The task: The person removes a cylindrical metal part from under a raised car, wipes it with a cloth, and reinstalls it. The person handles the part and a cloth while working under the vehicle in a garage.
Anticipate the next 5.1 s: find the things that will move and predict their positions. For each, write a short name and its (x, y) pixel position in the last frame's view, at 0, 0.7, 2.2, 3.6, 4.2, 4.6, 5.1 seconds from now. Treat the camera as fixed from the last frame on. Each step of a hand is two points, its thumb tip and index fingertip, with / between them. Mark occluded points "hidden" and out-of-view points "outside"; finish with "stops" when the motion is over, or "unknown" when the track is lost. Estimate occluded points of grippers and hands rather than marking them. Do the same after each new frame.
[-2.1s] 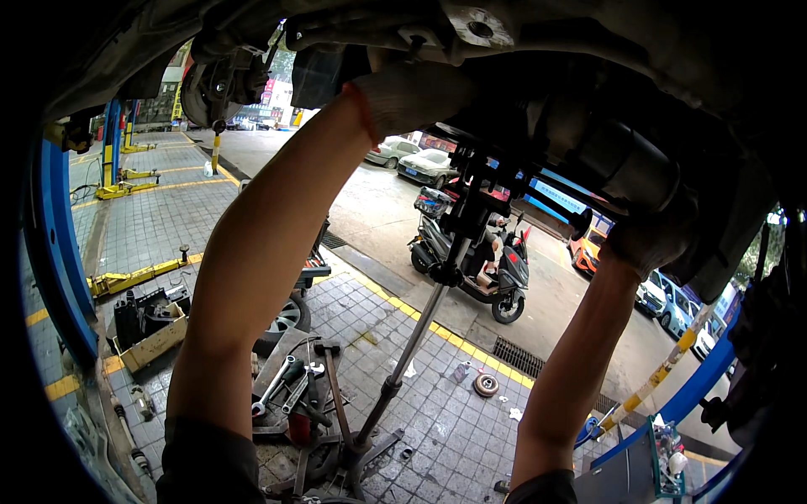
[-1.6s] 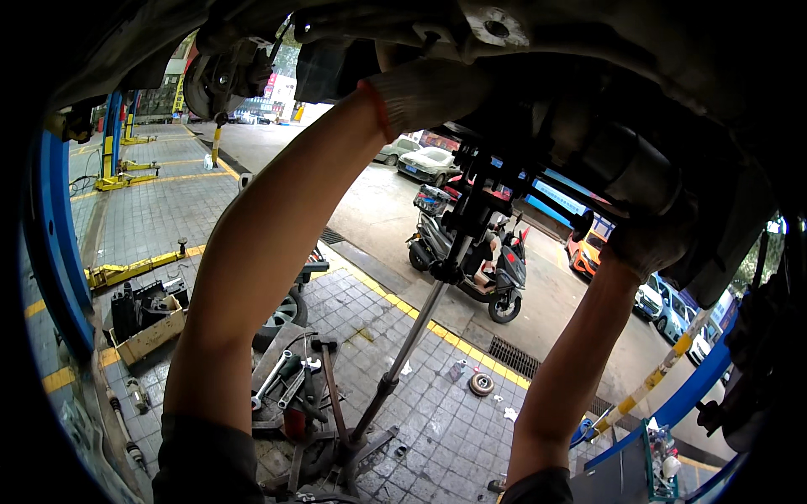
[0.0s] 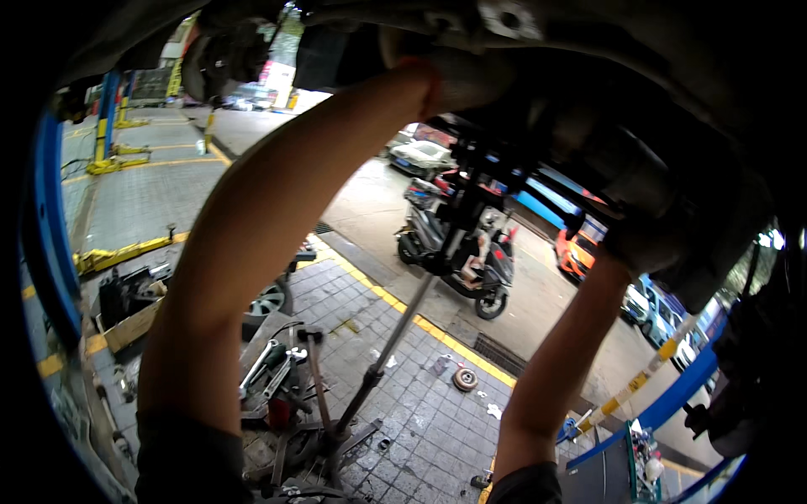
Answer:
left hand: (465, 49)/(468, 38) (500, 62)/(505, 48) unknown

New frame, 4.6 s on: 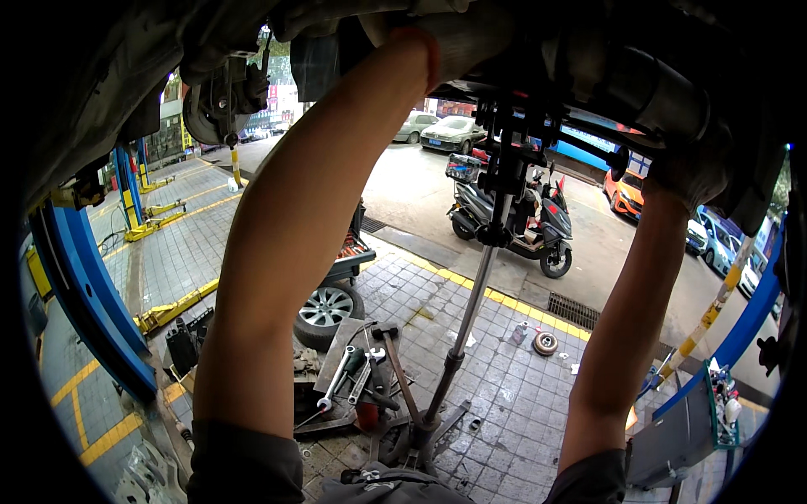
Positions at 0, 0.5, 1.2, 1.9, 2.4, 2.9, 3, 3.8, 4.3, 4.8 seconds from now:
metal press sleeve with threaded rod: (676, 106) (681, 109) (683, 110) (679, 112) (677, 110) (677, 110) (678, 109) (672, 103) (670, 100) (703, 138)
cylindrical metal and rubber bushing: (632, 82) (632, 82) (632, 82) (632, 82) (632, 82) (632, 82) (632, 82) (632, 82) (632, 82) (677, 103)
right hand: (679, 103)/(704, 110) (687, 118)/(703, 111) (682, 105)/(706, 111) (685, 119)/(706, 115) (683, 122)/(705, 116) (692, 113)/(709, 108) (705, 115)/(712, 109) (694, 107)/(708, 104) (717, 116)/(708, 90) (739, 149)/(730, 135)

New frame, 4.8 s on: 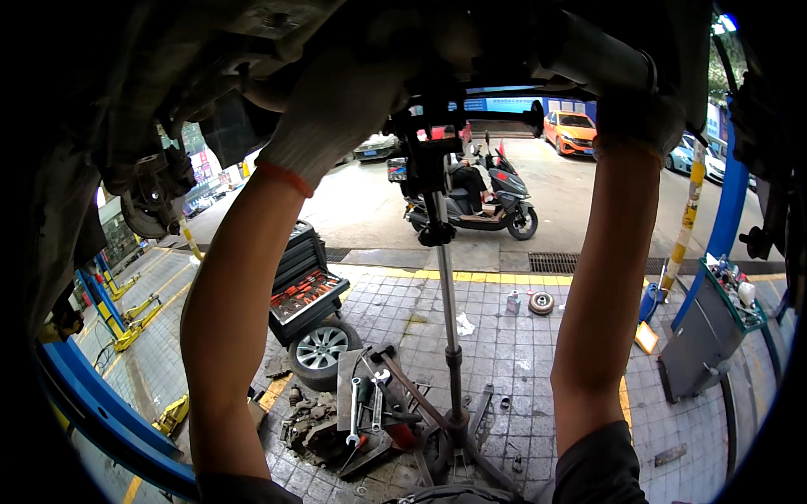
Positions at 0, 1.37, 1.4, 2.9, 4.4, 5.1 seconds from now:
metal press sleeve with threaded rod: (614, 66) (521, 394) (532, 413) (515, 472) (533, 474) (552, 467)
cylindrical metal and rubber bushing: (567, 44) (511, 402) (517, 423) (481, 488) (500, 490) (537, 485)
left hand: (426, 53)/(430, 43) (336, 470)/(342, 468) (346, 478)/(349, 475) (506, 495)/(495, 481) (530, 497)/(504, 473) (563, 489)/(528, 461)
right hand: (657, 61)/(643, 51) (530, 388)/(517, 384) (544, 385)/(524, 384) (533, 452)/(521, 448) (537, 471)/(524, 460) (562, 458)/(536, 460)

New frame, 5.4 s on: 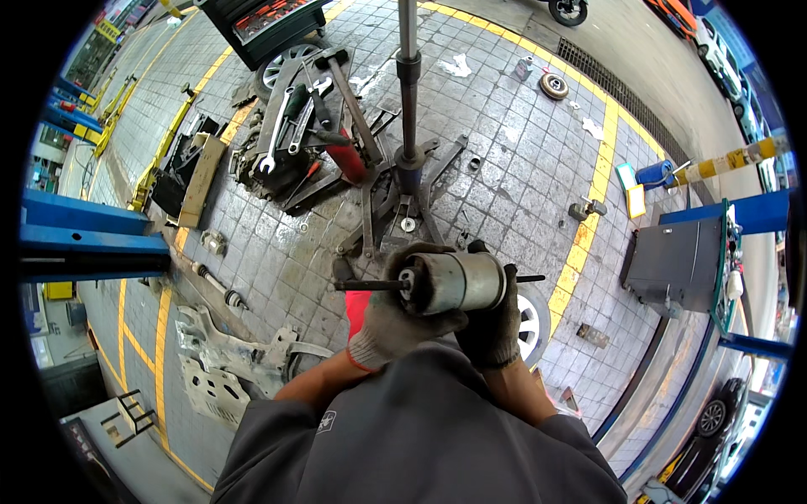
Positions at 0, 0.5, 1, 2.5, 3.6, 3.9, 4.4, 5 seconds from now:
metal press sleeve with threaded rod: (480, 281) (452, 272) (466, 276) (479, 280) (434, 281) (417, 287) (406, 286) (376, 294)
cylindrical metal and rubber bushing: (430, 283) (399, 267) (398, 272) (393, 265) (369, 275) (370, 273) (360, 266) (342, 276)
left hand: (461, 321)/(430, 248) (425, 301)/(417, 261) (427, 297)/(408, 240) (372, 281)/(413, 253) (338, 272)/(386, 263) (359, 282)/(387, 270) (334, 268)/(382, 254) (316, 280)/(364, 265)
right hand: (514, 267)/(471, 250) (463, 280)/(463, 243) (454, 282)/(475, 249) (465, 235)/(449, 253) (426, 239)/(404, 269) (423, 242)/(404, 266) (419, 286)/(415, 258) (402, 285)/(396, 279)

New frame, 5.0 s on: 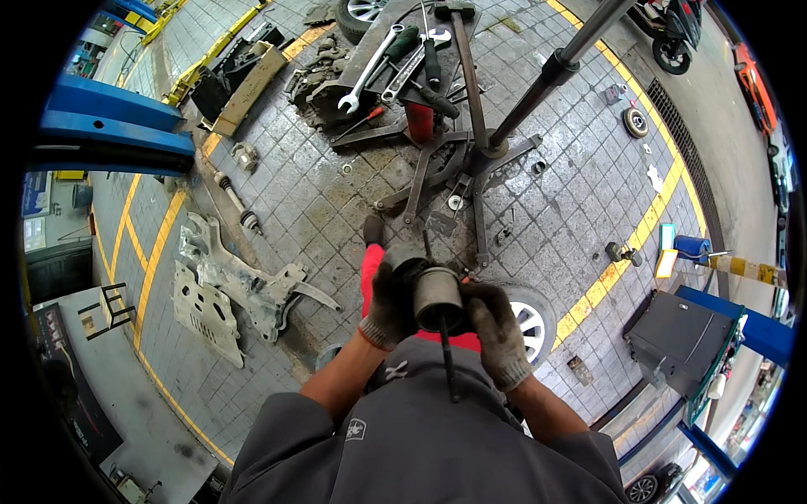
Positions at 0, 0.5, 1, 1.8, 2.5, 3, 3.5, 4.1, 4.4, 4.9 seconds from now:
metal press sleeve with threaded rod: (438, 297) (372, 284) (343, 270) (337, 271) (322, 303) (334, 293) (376, 283) (424, 263) (438, 284) (435, 315)
cylindrical metal and rubber bushing: (406, 266) (354, 260) (325, 262) (321, 262) (297, 291) (305, 277) (333, 270) (382, 225) (408, 224) (420, 248)
stepped metal disc: (455, 202) (455, 202) (455, 202) (441, 222) (328, 270) (344, 321) (474, 365) (568, 340) (504, 240) (415, 225)
left hand: (377, 262)/(432, 258) (335, 262)/(372, 258) (310, 269)/(336, 255) (306, 269)/(332, 258) (279, 299)/(314, 276) (281, 282)/(318, 265) (308, 270)/(347, 259) (346, 215)/(396, 213) (378, 218)/(430, 223) (398, 243)/(451, 246)
right hand: (475, 303)/(467, 291) (430, 279)/(434, 281) (450, 227)/(463, 224) (448, 226)/(452, 227) (360, 296)/(362, 273) (395, 343)/(373, 316) (459, 372)/(488, 296) (603, 354)/(570, 250) (511, 200)/(490, 189) (415, 221)/(386, 218)

